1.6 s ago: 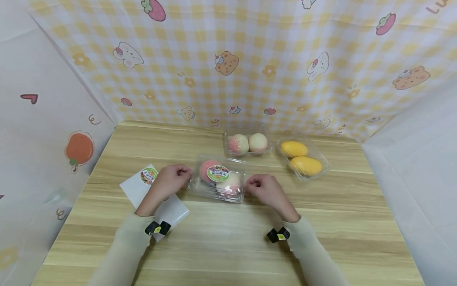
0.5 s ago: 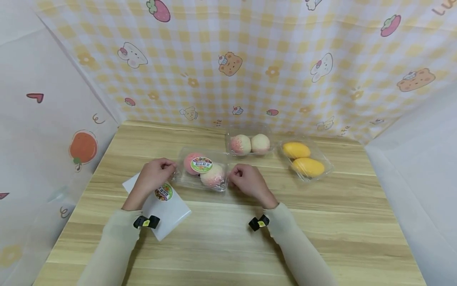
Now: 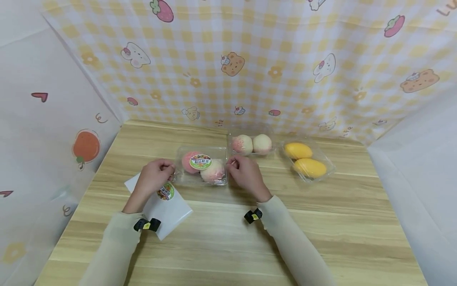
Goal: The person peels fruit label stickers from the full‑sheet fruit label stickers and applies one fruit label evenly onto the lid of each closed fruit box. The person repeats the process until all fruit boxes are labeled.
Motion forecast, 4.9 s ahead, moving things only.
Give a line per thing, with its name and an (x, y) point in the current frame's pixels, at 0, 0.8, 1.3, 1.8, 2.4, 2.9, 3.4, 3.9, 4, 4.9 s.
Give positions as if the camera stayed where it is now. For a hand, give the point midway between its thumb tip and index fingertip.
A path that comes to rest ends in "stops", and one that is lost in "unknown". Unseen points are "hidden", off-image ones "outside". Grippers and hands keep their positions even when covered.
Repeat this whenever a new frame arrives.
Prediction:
clear box of pink and cream peaches: (202, 166) (199, 163) (197, 155) (193, 149) (190, 144) stops
left hand: (170, 167) (169, 167) (167, 163) (165, 158) (163, 153) (163, 150) (196, 153) (220, 158) (223, 158) (231, 154)
right hand: (225, 167) (219, 171) (218, 162) (215, 152) (212, 148) (226, 152) (257, 155) (271, 157) (271, 157) (269, 152)

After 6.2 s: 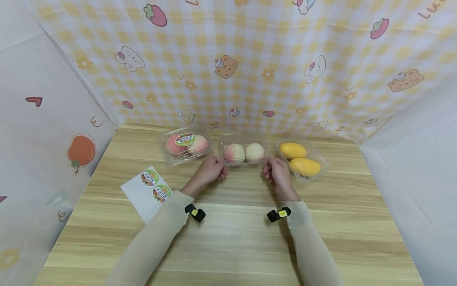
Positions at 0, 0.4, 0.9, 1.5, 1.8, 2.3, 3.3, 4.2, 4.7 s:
clear box of two pale peaches: (243, 151) (243, 155) (242, 160) (239, 168) (239, 170) stops
left hand: (223, 166) (220, 171) (217, 176) (215, 185) (214, 189) (214, 191) (186, 186) (142, 178) (138, 183)
right hand: (265, 162) (265, 168) (264, 174) (264, 184) (264, 188) (264, 191) (266, 178) stops

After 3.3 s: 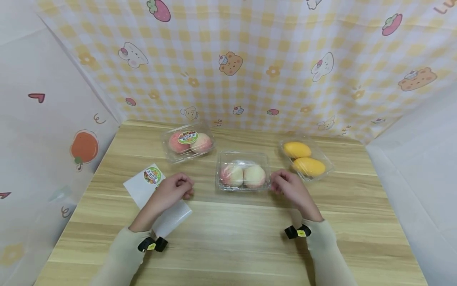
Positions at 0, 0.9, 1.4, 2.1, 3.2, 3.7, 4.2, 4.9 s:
white label backing sheet: (157, 201) (158, 202) (156, 203) (162, 210) (198, 208) (215, 189) (226, 190) (229, 189)
oval fruit label sticker: (152, 176) (153, 175) (151, 176) (156, 181) (206, 185) (226, 181) (239, 181) (245, 180)
left hand: (188, 184) (144, 176) (140, 181) (149, 188) (199, 187) (219, 182) (232, 182) (241, 178)
right hand: (270, 178) (268, 179) (267, 179) (267, 180) (269, 178) (275, 171) (255, 171) (244, 174)

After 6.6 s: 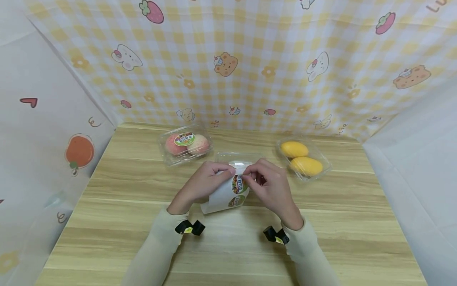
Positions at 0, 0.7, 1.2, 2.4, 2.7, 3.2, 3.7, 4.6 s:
white label backing sheet: (224, 192) (223, 190) (216, 191) (204, 197) (196, 199) (184, 200) (176, 196) (171, 195)
oval fruit label sticker: (240, 184) (239, 179) (238, 175) (240, 169) (241, 168) (243, 167) stops
left hand: (233, 174) (224, 172) (211, 173) (184, 181) (173, 183) (156, 184) (143, 180) (139, 178)
right hand: (242, 176) (244, 176) (245, 176) (249, 173) (250, 173) (251, 172) stops

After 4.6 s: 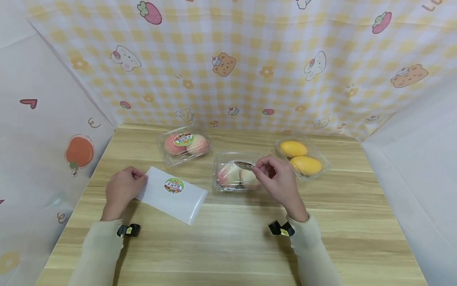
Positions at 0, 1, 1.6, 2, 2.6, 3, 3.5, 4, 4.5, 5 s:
left hand: (139, 179) (193, 173) (225, 167) (231, 167) (233, 163) (232, 164) (232, 166) (232, 167) stops

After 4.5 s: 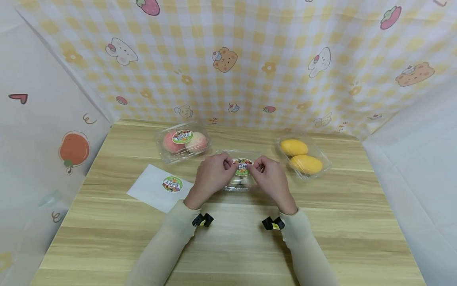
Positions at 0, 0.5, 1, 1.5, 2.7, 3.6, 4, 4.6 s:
left hand: (233, 167) (233, 169) (234, 171) (233, 169) (228, 169) (209, 174) (208, 178) (208, 182)
right hand: (248, 169) (248, 170) (246, 172) (245, 169) (248, 170) (268, 175) (268, 180) (268, 183)

